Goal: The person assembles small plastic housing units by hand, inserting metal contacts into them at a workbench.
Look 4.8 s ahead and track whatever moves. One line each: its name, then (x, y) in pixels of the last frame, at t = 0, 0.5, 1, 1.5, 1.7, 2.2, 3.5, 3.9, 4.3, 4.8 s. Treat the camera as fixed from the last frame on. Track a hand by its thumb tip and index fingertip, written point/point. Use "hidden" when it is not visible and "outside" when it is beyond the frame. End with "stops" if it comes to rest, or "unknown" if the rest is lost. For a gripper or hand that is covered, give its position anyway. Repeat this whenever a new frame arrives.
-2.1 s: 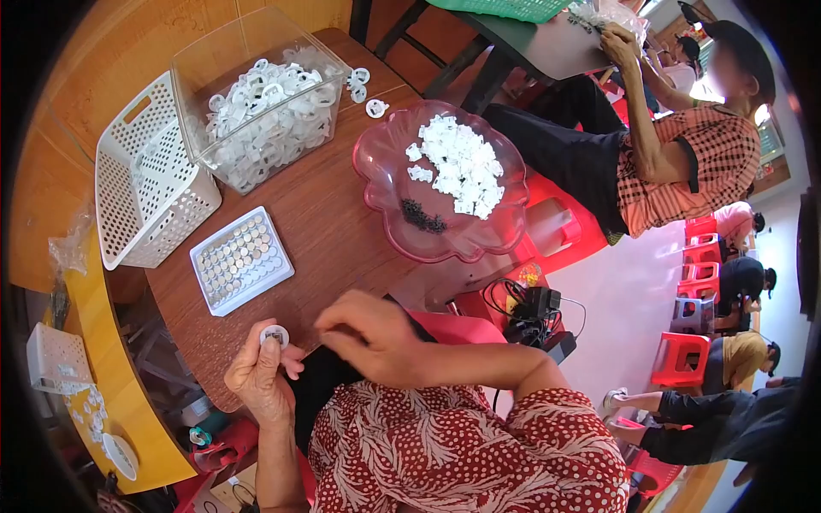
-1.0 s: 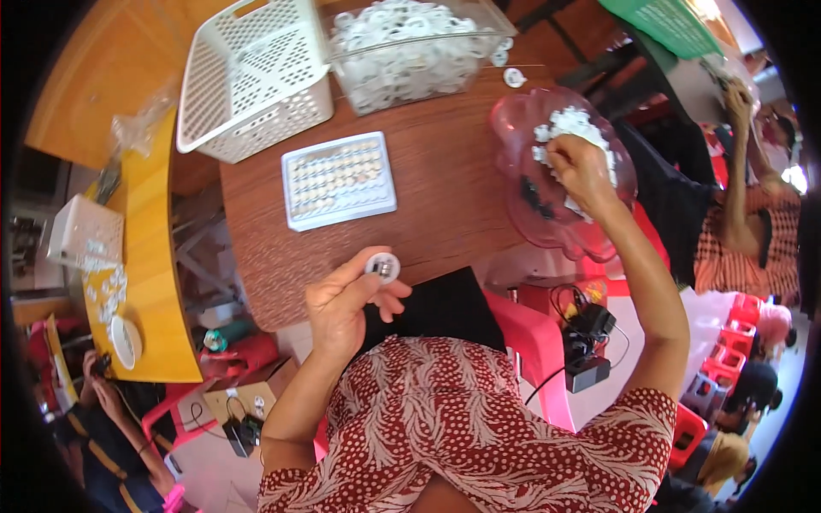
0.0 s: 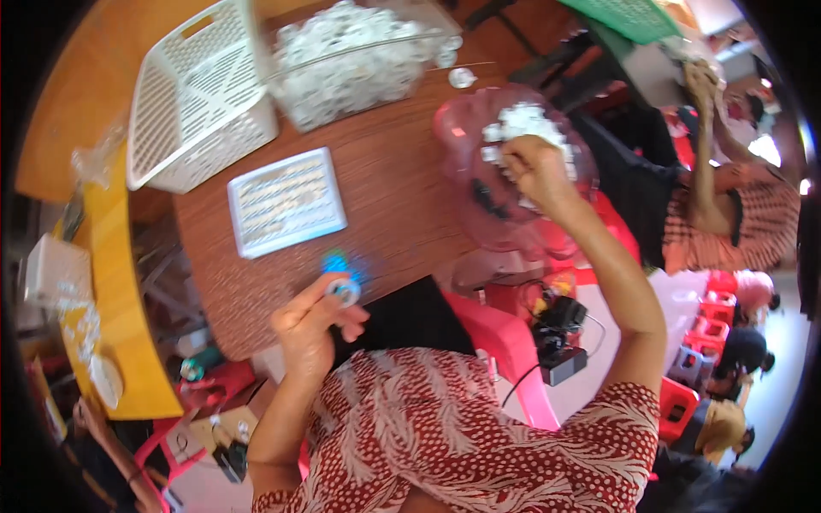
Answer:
round white plastic housing: (343, 292) (327, 308) (330, 295) (338, 275) (326, 277) (314, 289) (317, 295) stops
small white plastic cover: hidden hidden hidden (411, 241) (346, 270) (325, 286) (321, 296) stops
left hand: (336, 297)/(345, 276) (318, 301)/(328, 289) (324, 293)/(332, 279) (341, 294)/(338, 253) (334, 297)/(323, 255) (319, 306)/(309, 266) (327, 307)/(324, 275) stops
right hand: (511, 158)/(509, 153) (498, 155)/(497, 146) (502, 156)/(498, 142) (419, 240)/(413, 228) (355, 269)/(352, 259) (331, 278)/(325, 272) (329, 286)/(326, 281) (327, 290)/(320, 285) (326, 288)/(320, 284) (331, 315)/(327, 293)

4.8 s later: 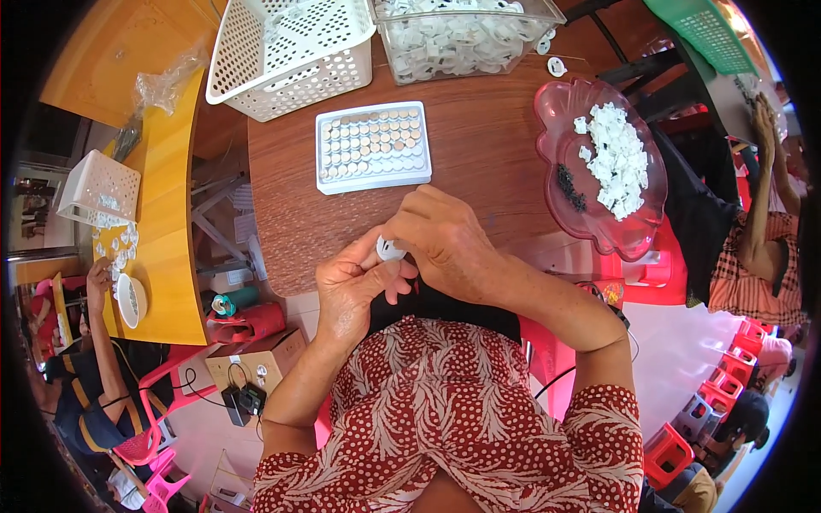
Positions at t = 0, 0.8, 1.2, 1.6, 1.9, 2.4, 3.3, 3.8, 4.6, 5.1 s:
round white plastic housing: hidden hidden hidden hidden hidden hidden hidden (396, 171) (383, 226) (390, 241)
left hand: (397, 257)/(398, 226) (384, 250)/(391, 226) (382, 251)/(390, 227) (386, 255)/(390, 227) (375, 248)/(380, 223) (238, 41)/(227, 24) (369, 191)/(367, 157) (395, 179)/(404, 152) (361, 221)/(386, 205) (359, 222)/(382, 212)
right hand: (400, 267)/(404, 242) (400, 241)/(397, 231) (399, 249)/(403, 238) (401, 247)/(407, 246) (392, 247)/(393, 242) (553, 73)/(547, 66) outside (413, 176)/(400, 160) (402, 243)/(393, 212) (398, 233)/(399, 229)

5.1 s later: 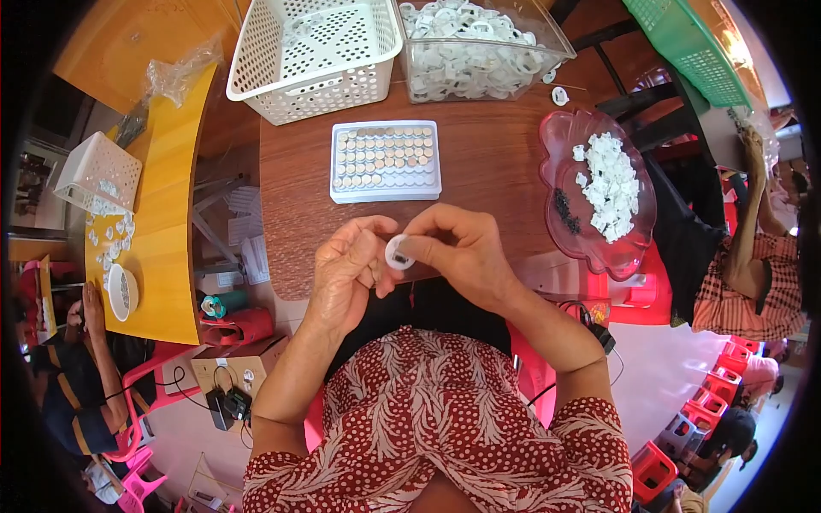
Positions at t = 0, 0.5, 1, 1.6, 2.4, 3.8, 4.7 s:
round white plastic housing: (399, 253) (388, 245) (355, 234) (354, 234) (381, 249) (351, 243) (378, 250)
left hand: (372, 232)/(392, 225) (374, 244)/(393, 226) (341, 239)/(358, 217) (337, 238)/(357, 216) (368, 252)/(387, 232) (333, 246)/(356, 227) (366, 254)/(383, 232)
right hand: (408, 246)/(409, 241) (399, 239)/(408, 249) (394, 184)/(396, 183) (386, 178)/(388, 178) (399, 267)/(402, 256) (382, 183)/(375, 182) (398, 269)/(393, 247)

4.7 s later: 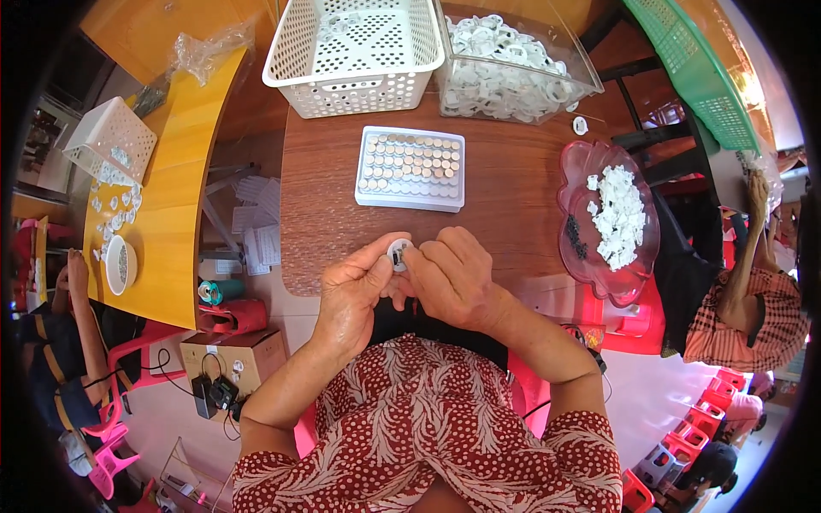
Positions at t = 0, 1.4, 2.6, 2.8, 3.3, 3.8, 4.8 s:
right hand: (417, 275)/(417, 252) (411, 251)/(419, 245) (411, 247)/(415, 245) (408, 247)/(414, 247) (417, 245)/(422, 241) (417, 242)/(424, 244) (417, 255)/(424, 261)

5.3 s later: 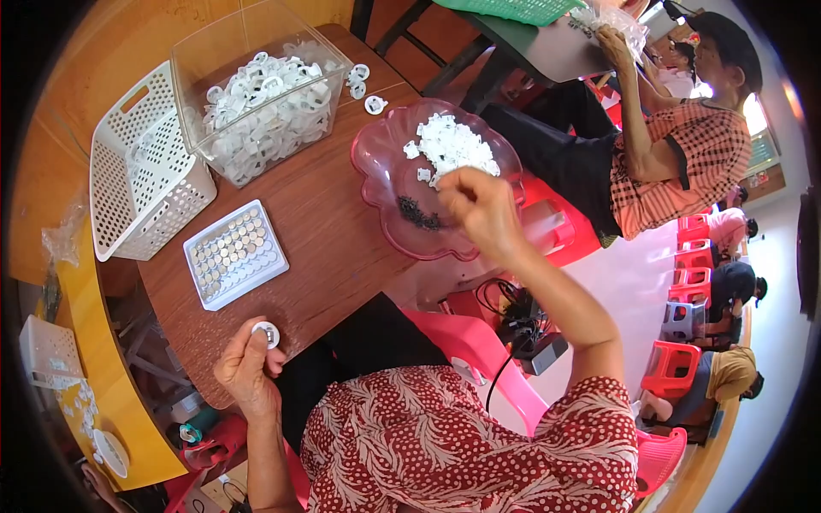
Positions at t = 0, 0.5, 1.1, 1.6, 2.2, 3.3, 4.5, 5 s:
round white plastic housing: (266, 335) (285, 329) (292, 328) (293, 325) (296, 312) (284, 325) (281, 334) (284, 338)
small white plastic cover: hidden hidden hidden hidden (366, 240) (285, 326) hidden hidden
left hand: (258, 330)/(260, 319) (281, 331)/(282, 315) (286, 329)/(289, 314) (288, 326)/(290, 310) (294, 320)/(291, 296) (301, 339)/(280, 305) (291, 341)/(283, 318) (283, 343)/(281, 323)
right hand: (446, 197)/(444, 192) (433, 174)/(436, 171) (437, 181)/(436, 176) (430, 176)/(431, 168) (374, 243)/(371, 244) (298, 322)/(295, 317) (305, 336)/(286, 329) (294, 339)/(294, 327)

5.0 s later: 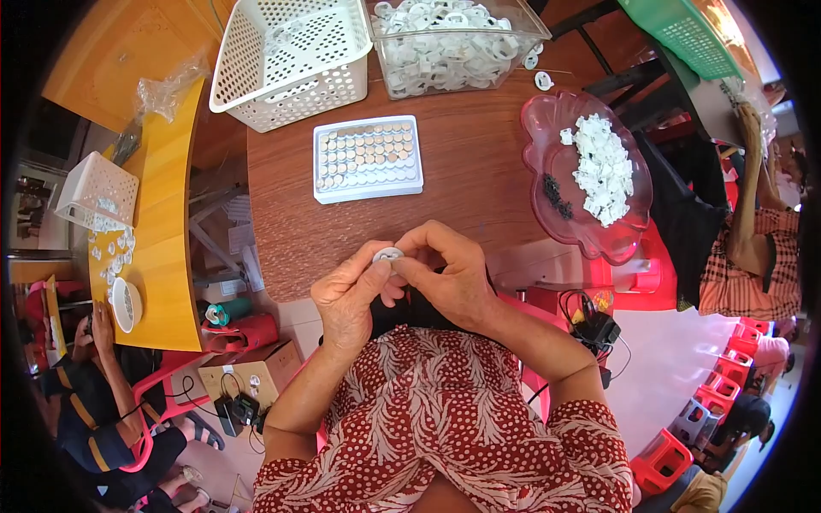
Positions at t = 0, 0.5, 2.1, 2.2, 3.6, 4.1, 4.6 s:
round white plastic housing: hidden hidden hidden hidden (383, 223) (378, 226) (382, 244)
left hand: (385, 262)/(390, 242) (378, 263)/(383, 244) (269, 68)/(254, 41) (274, 79)/(259, 49) (377, 235)/(373, 200) (378, 242)/(369, 204) (362, 235)/(384, 223)
right hand: (398, 262)/(403, 251) (394, 266)/(398, 261) (537, 25)/(540, 22) (531, 21)/(534, 17) (400, 214)/(394, 205) (397, 223)/(395, 223) (386, 230)/(383, 221)

